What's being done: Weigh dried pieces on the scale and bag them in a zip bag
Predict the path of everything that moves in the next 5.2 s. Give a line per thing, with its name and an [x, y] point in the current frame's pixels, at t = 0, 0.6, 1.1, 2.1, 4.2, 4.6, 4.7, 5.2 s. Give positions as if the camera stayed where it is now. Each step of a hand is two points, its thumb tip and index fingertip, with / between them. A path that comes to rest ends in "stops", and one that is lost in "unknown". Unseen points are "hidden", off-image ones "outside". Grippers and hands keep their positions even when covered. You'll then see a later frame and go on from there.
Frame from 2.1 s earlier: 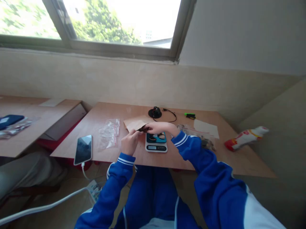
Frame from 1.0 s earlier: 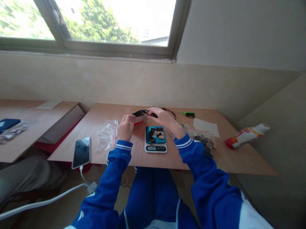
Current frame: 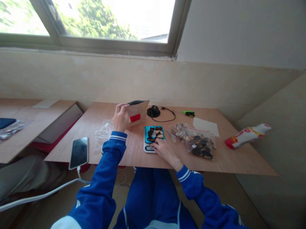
brown paper pouch with red label: [137, 114] [136, 113] [137, 113] [134, 112] [132, 125] stops
left hand: [127, 111]/[129, 106] [127, 113]/[128, 104] [127, 115]/[128, 105] [123, 119]/[120, 110] [139, 135]/[140, 135] [134, 135]/[137, 133] [134, 134]/[135, 132] [133, 133]/[134, 131]
right hand: [154, 148]/[152, 147] [159, 130]/[158, 131] [155, 133]/[156, 135] [177, 155]/[173, 155] unknown

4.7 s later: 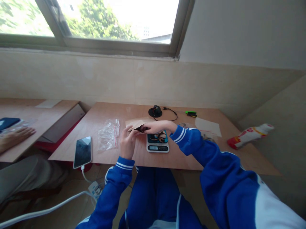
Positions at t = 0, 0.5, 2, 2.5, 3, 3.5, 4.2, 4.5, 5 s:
brown paper pouch with red label: [136, 125] [136, 125] [138, 122] [139, 119] [138, 113] [139, 112] [139, 112] [140, 113] [140, 119]
single dark dried slice: hidden hidden hidden hidden [127, 101] [142, 117] [150, 131] hidden hidden
left hand: [137, 133]/[138, 132] [137, 133]/[137, 131] [129, 131]/[128, 128] [128, 118]/[126, 116] [128, 102]/[126, 101] [140, 118]/[139, 116] [149, 132]/[149, 130] [136, 114]/[134, 108] [134, 116]/[134, 112]

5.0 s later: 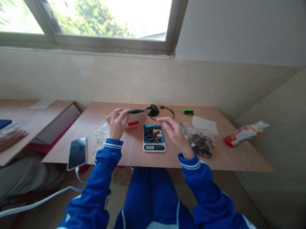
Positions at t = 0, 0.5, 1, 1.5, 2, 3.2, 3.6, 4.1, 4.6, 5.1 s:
brown paper pouch with red label: [135, 118] [133, 121] [131, 112] stops
clear zip bag: [100, 137] [100, 137] [100, 137] [107, 133] [136, 139] [136, 131] [139, 127] [139, 121] [138, 122] [139, 124]
batch of dried slices: [154, 134] [154, 134] [154, 134] [154, 134] [154, 134] [152, 131] [149, 126] [144, 124] stops
left hand: [129, 116]/[129, 112] [130, 122]/[130, 122] [116, 117]/[109, 111] [115, 141]/[114, 139] [128, 148]/[128, 145] [135, 134]/[135, 130] [139, 129]/[139, 126] [141, 126]/[142, 123] [141, 126]/[142, 124] [142, 127]/[143, 127]
right hand: [163, 124]/[157, 122] [144, 119]/[137, 122] [171, 148]/[165, 147] [153, 155]/[149, 152] [146, 140]/[140, 142] [154, 130]/[155, 132] [152, 121]/[151, 123] [142, 123]/[142, 124] [143, 119]/[143, 121] [145, 114]/[144, 123]

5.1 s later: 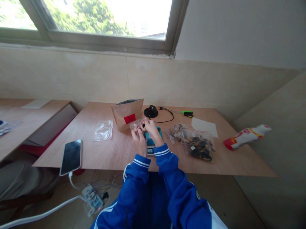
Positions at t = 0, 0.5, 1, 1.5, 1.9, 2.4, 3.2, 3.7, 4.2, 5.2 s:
clear zip bag: [136, 127] [121, 131] [127, 133] [134, 133] [131, 134] [131, 134] [146, 146] [151, 146] [151, 150] [152, 154]
batch of dried slices: [142, 127] [122, 135] [126, 137] [135, 138] [131, 137] [131, 137] [145, 154] [149, 150] [150, 155] [152, 158]
left hand: [140, 130]/[141, 129] [114, 133]/[115, 133] [120, 134]/[121, 134] [129, 134]/[130, 134] [124, 134]/[125, 135] [124, 134]/[125, 135] [133, 133]/[139, 132] [138, 137]/[139, 139] [137, 141]/[138, 142] [148, 148]/[148, 147]
right hand: [144, 116]/[142, 125] [149, 130]/[147, 123] [153, 132]/[150, 132] [139, 125]/[137, 123] [145, 128]/[143, 124] [147, 131]/[145, 130] [159, 135]/[157, 137] [168, 140]/[167, 139] [175, 144]/[171, 144] [158, 145]/[153, 149]

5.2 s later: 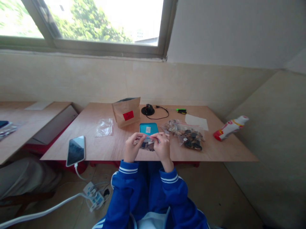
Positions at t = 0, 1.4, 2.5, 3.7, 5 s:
brown paper pouch with red label: [127, 111] [127, 111] [127, 111] [127, 111] [127, 123]
clear zip bag: [148, 142] [144, 145] [147, 147] [173, 146] [184, 145]
batch of dried slices: [148, 146] [144, 148] [147, 149] [172, 150] hidden
left hand: [145, 137]/[145, 137] [140, 139]/[139, 139] [142, 140]/[141, 140] [143, 135]/[146, 137] [130, 131]/[131, 130]
right hand: [154, 136]/[149, 139] [146, 141]/[145, 141] [152, 141]/[149, 144] [180, 144]/[179, 145] [139, 121]/[130, 123]

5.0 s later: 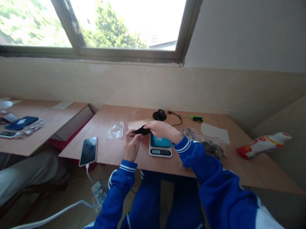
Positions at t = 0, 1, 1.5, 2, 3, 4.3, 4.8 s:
left hand: [141, 138]/[143, 136] [146, 148]/[149, 147] [146, 147]/[147, 146] [141, 144]/[139, 140] [130, 139]/[128, 137] [146, 144]/[147, 144] [145, 148]/[145, 148]
right hand: [151, 128]/[142, 129] [139, 146]/[130, 142] unknown

